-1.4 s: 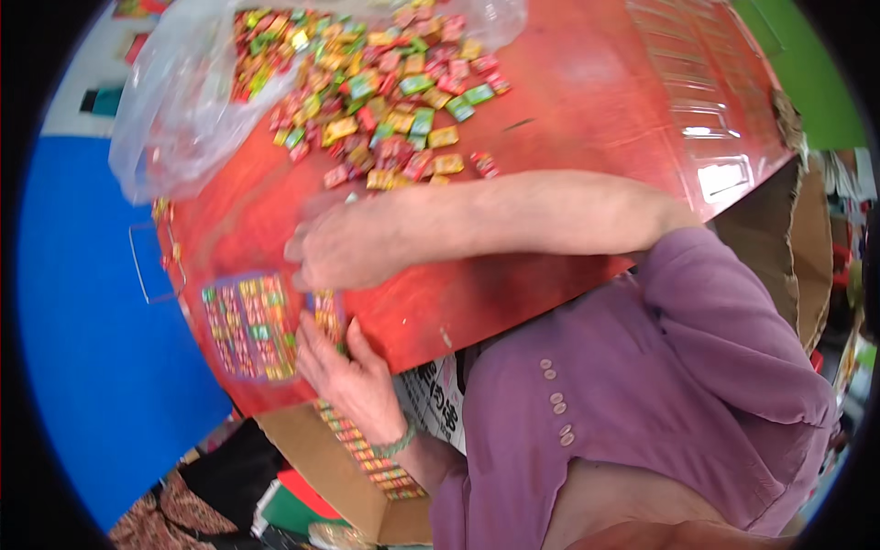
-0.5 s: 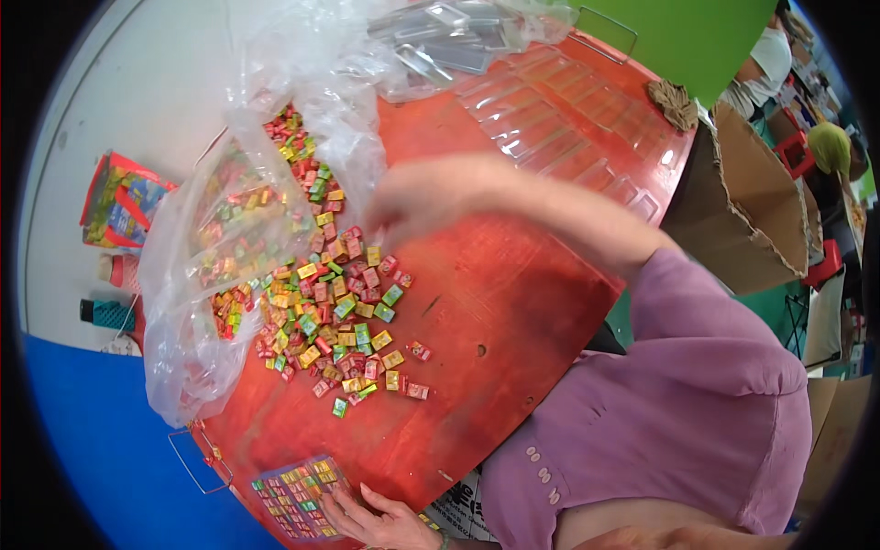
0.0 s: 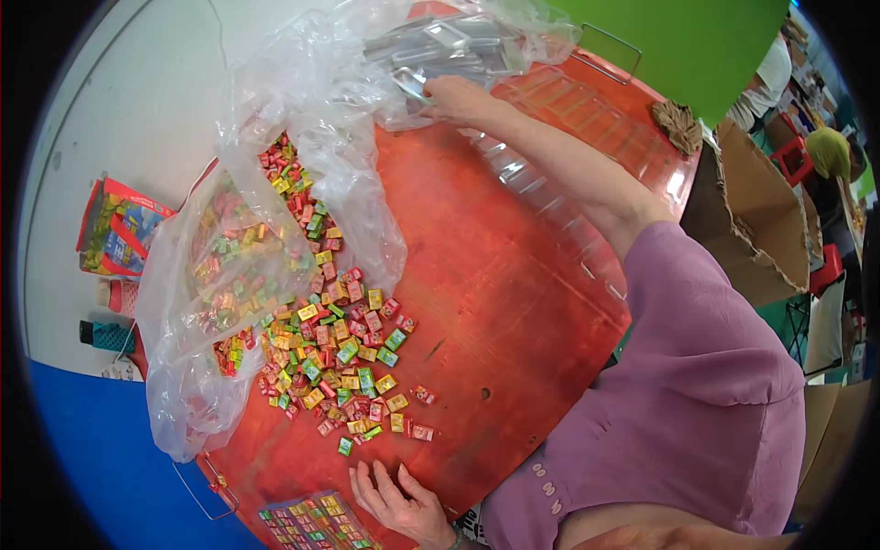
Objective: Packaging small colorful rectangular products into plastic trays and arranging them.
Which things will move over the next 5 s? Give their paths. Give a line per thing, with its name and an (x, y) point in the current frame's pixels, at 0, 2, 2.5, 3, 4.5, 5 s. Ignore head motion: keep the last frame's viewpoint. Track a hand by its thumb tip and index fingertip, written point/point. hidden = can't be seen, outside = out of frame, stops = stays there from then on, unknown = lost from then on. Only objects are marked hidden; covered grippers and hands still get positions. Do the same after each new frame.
small red box: hidden hidden hidden hidden (425, 439) (409, 469)
right hand: (418, 111)/(428, 100) (470, 156)/(467, 123) (414, 188)/(419, 154) (406, 190)/(418, 152) (445, 399)/(419, 387) (469, 416)/(448, 402)

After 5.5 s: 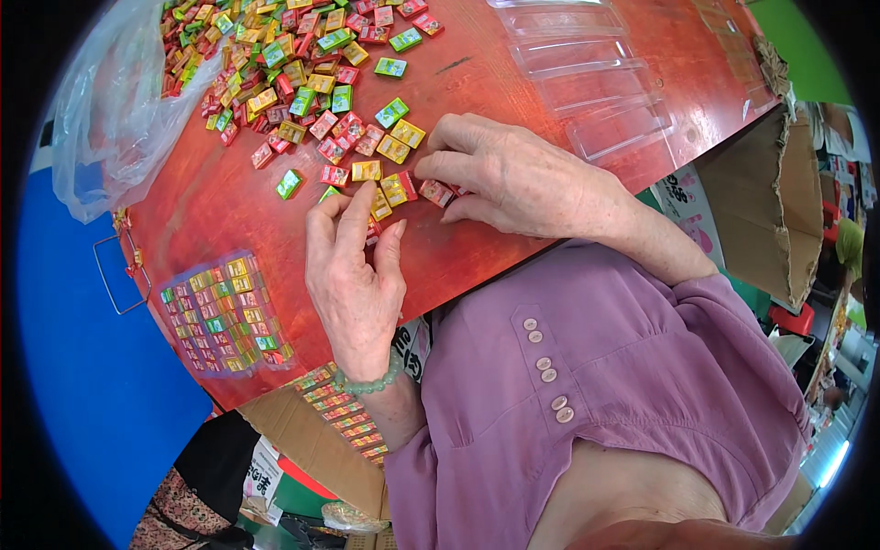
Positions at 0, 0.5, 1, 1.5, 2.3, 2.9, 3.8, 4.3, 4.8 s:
small red box: (371, 234) (374, 234) (373, 224) (384, 230) (362, 261) (315, 242) (364, 249) stops
small yellow box: (378, 203) (384, 217) (385, 207) (395, 213) (372, 242) (319, 219) (367, 229) stops
small green box: (330, 197) (330, 197) (330, 197) (330, 197) (330, 197) (330, 197) (366, 193) (370, 211) (383, 210)
small pink box: (436, 192) (430, 176) (441, 179) (440, 178) hidden hidden hidden hidden (444, 172)
small yellow box: (395, 190) (395, 190) (395, 190) (404, 199) (414, 216) stops
small yellow box: (407, 133) (407, 133) (407, 133) (407, 133) (390, 157) (394, 144) hidden hidden (405, 134)
left hand: (390, 223)/(363, 189) (395, 228)/(372, 201) (396, 219)/(368, 189) (409, 218)/(387, 183) (384, 252)/(355, 233) (330, 224)/(305, 209) (380, 251)/(342, 221) (374, 241)/(351, 207) (388, 237)/(354, 200)
right hand: (454, 214)/(424, 174) (437, 205)/(422, 160) (442, 195)/(426, 170) (446, 201)/(427, 168) (402, 170)/(380, 145) (410, 167)/(386, 148) (395, 199)/(376, 173) (396, 204)/(378, 196) (478, 181)/(444, 146)

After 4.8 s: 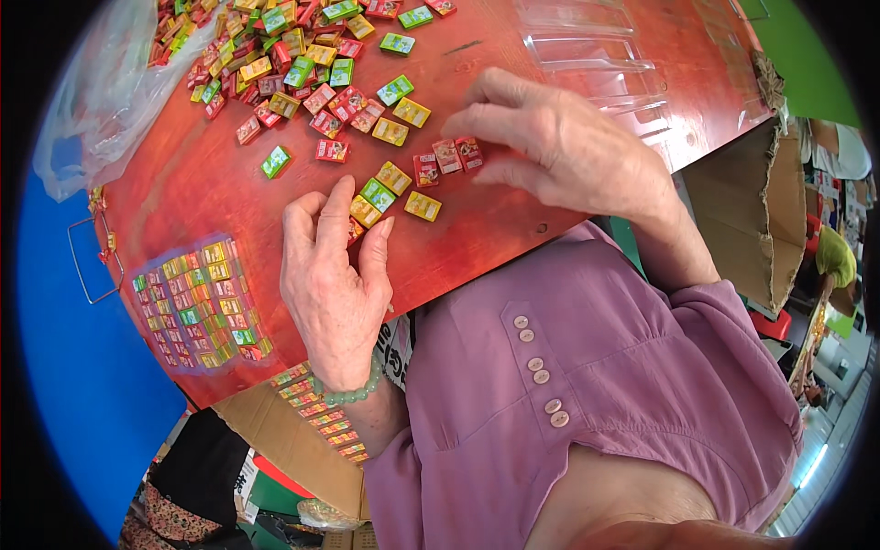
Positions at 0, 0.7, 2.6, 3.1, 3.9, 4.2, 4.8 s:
small red box: (352, 230) hidden (575, 138) (569, 139) (580, 141) stops
small yellow box: (364, 210) (372, 200) (589, 131) (598, 131) hidden hidden hidden
small green box: (378, 194) (385, 186) (622, 127) (632, 126) hidden hidden hidden
small yellow box: (393, 177) (400, 170) (614, 123) (619, 125) hidden hidden hidden
small red box: (426, 169) (427, 158) (636, 120) (643, 125) hidden hidden hidden
small red box: (469, 151) (460, 126) (654, 108) (661, 117) hidden hidden (667, 117)
left hand: (380, 223)/(346, 182) (380, 213)/(363, 173) (586, 161)/(579, 108) (549, 150)/(563, 118) (577, 160)/(567, 132) (576, 162)/(567, 130) (564, 170)/(566, 115)
right hand: (482, 168)/(450, 129) (442, 175)/(424, 142) (628, 147)/(623, 102) (629, 151)/(634, 107) (590, 154)/(590, 129) (590, 153)/(595, 136) (591, 171)/(598, 136)

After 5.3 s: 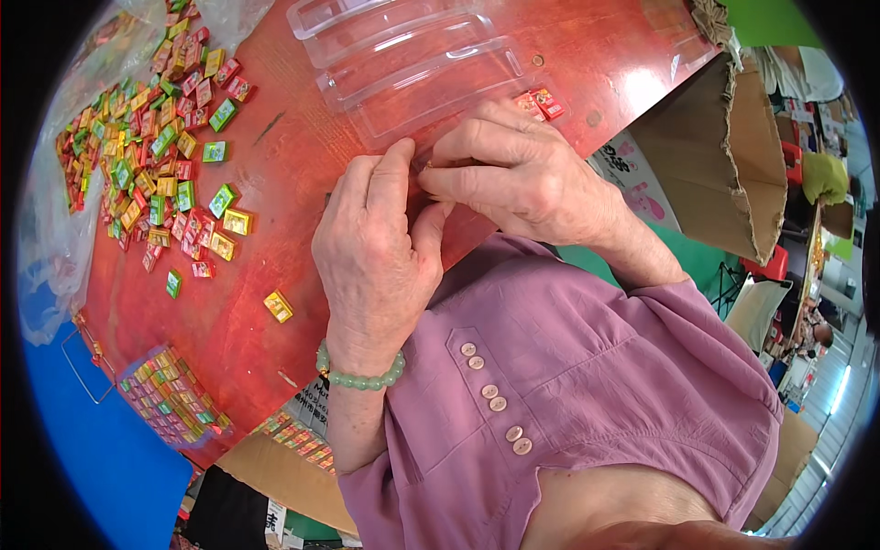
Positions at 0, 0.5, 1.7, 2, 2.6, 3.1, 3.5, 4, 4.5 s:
clear plastic tray: (478, 148) (481, 144) (471, 160) (461, 203) (253, 324) (177, 388) (170, 376) (166, 373) (164, 392)
clear plastic tray: (437, 96) (437, 96) (437, 96) (437, 96) (437, 96) (437, 96) (437, 96) (437, 96) (388, 145)
small red box: (419, 183) hidden hidden hidden hidden (202, 416) hidden hidden hidden
small yellow box: hidden hidden (459, 166) (374, 229) (244, 346) (193, 404) hidden hidden hidden
small green box: hidden hidden (473, 157) (393, 222) (250, 367) (179, 401) (178, 403) stops
small yellow box: hidden hidden (490, 146) (409, 204) (267, 329) (178, 379) hidden hidden hidden
small red box: hidden hidden hidden hidden (270, 306) (170, 366) hidden hidden hidden
small red box: (546, 103) (546, 103) hidden hidden (259, 285) (151, 371) hidden hidden hidden
left hand: (433, 207)/(409, 148) (436, 207)/(410, 145) (464, 205)/(424, 136) (468, 224)/(438, 163) (281, 347)/(235, 329) (199, 395)/(175, 400) (204, 370)/(164, 368) (193, 377)/(159, 370) (221, 298)/(181, 270)
right hand: (455, 201)/(433, 179) (467, 197)/(441, 172) (492, 235)/(492, 119) (484, 263)/(462, 157) (438, 338)/(383, 225) (415, 331)/(378, 240) (401, 335)/(373, 239) (375, 262)/(338, 215) (411, 192)/(384, 171)

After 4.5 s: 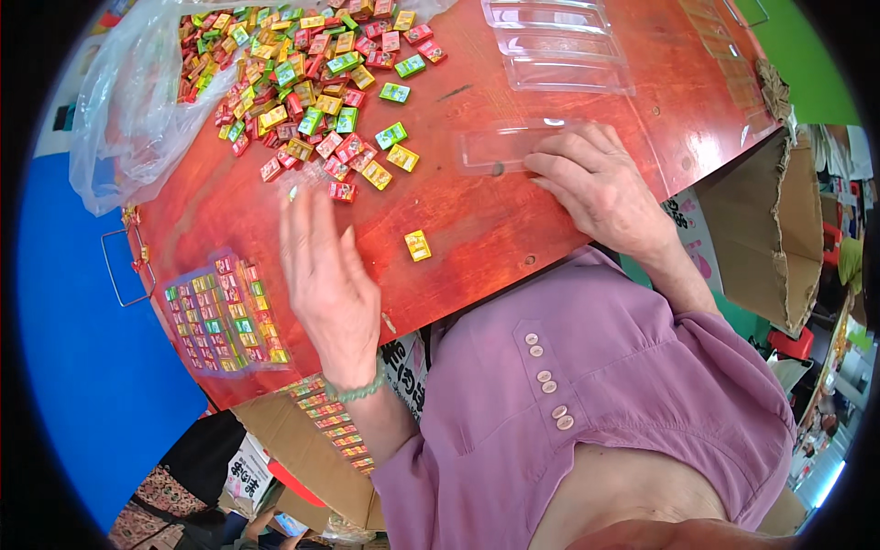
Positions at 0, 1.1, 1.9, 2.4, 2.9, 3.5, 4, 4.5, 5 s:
small yellow box: (418, 245) (418, 245) (418, 245) (397, 247) (387, 244) (388, 244) (390, 233) (397, 225) (352, 226)
small red box: hidden (354, 242) (405, 261) (396, 270) (373, 264) (372, 271) (377, 253) (390, 241) hidden
small yellow box: (403, 158) (402, 194) (398, 203) (395, 193) (410, 203) (409, 203) (424, 220) (426, 225) (417, 185)
small green box: (390, 135) (421, 177) (427, 201) hidden hidden hidden hidden hidden hidden
left hand: (338, 232)/(309, 189) (362, 255)/(343, 227) (435, 259)/(391, 244) (406, 253)/(384, 242) (388, 265)/(364, 235) (405, 268)/(358, 240) (392, 253)/(363, 234) (400, 241)/(375, 210) (355, 241)/(332, 213)
right hand: (546, 186)/(534, 162) (426, 203)/(416, 167) (417, 220)/(429, 180) (404, 200)/(411, 182) (449, 188)/(406, 179) (416, 221)/(405, 184) (435, 228)/(412, 207) (439, 226)/(411, 212) (428, 194)/(406, 168)

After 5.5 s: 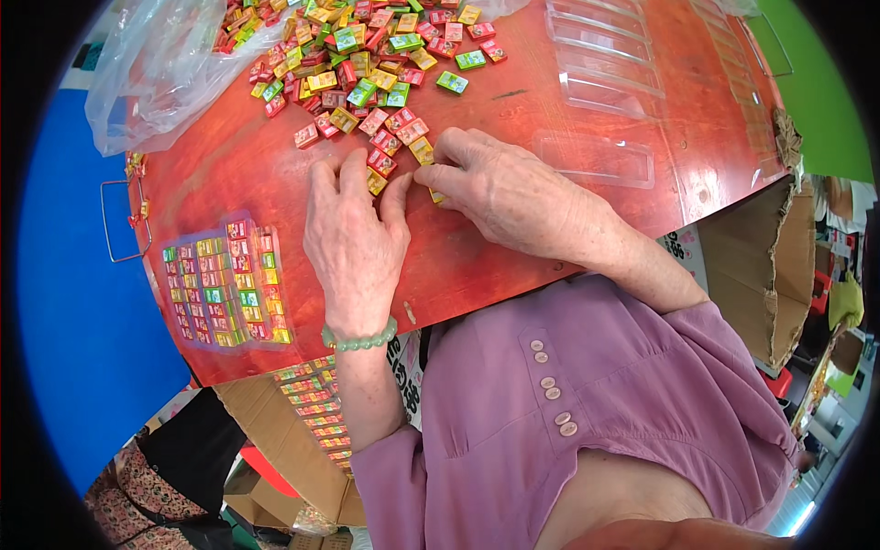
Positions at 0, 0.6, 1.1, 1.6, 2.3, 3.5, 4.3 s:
small yellow box: (374, 180) (396, 179) (414, 179) (398, 203) hidden hidden hidden
small red box: (381, 162) (425, 171) (427, 165) (413, 182) (395, 205) (399, 213) (415, 211)
small yellow box: (422, 150) (422, 150) (437, 147) (442, 179) (401, 194) (409, 205) (428, 203)
small yellow box: (437, 194) (471, 136) (456, 140) (462, 176) (444, 136) (463, 176) (469, 190)
small green box: hidden hidden hidden hidden (466, 142) (487, 176) (487, 191)
small pink box: (411, 131) (411, 131) (411, 131) (411, 131) (411, 131) (411, 131) (448, 200)
left hand: (389, 179)/(364, 151) (427, 187)/(412, 162) (437, 183)/(409, 147) (438, 204)/(423, 170) (403, 215)/(385, 188) (404, 226)/(392, 192) (419, 224)/(408, 189)
right hand: (445, 202)/(427, 174) (484, 144)/(469, 117) (466, 148)/(441, 127) (471, 187)/(450, 161) (440, 153)/(444, 121) (467, 212)/(435, 159) (468, 212)/(449, 177)

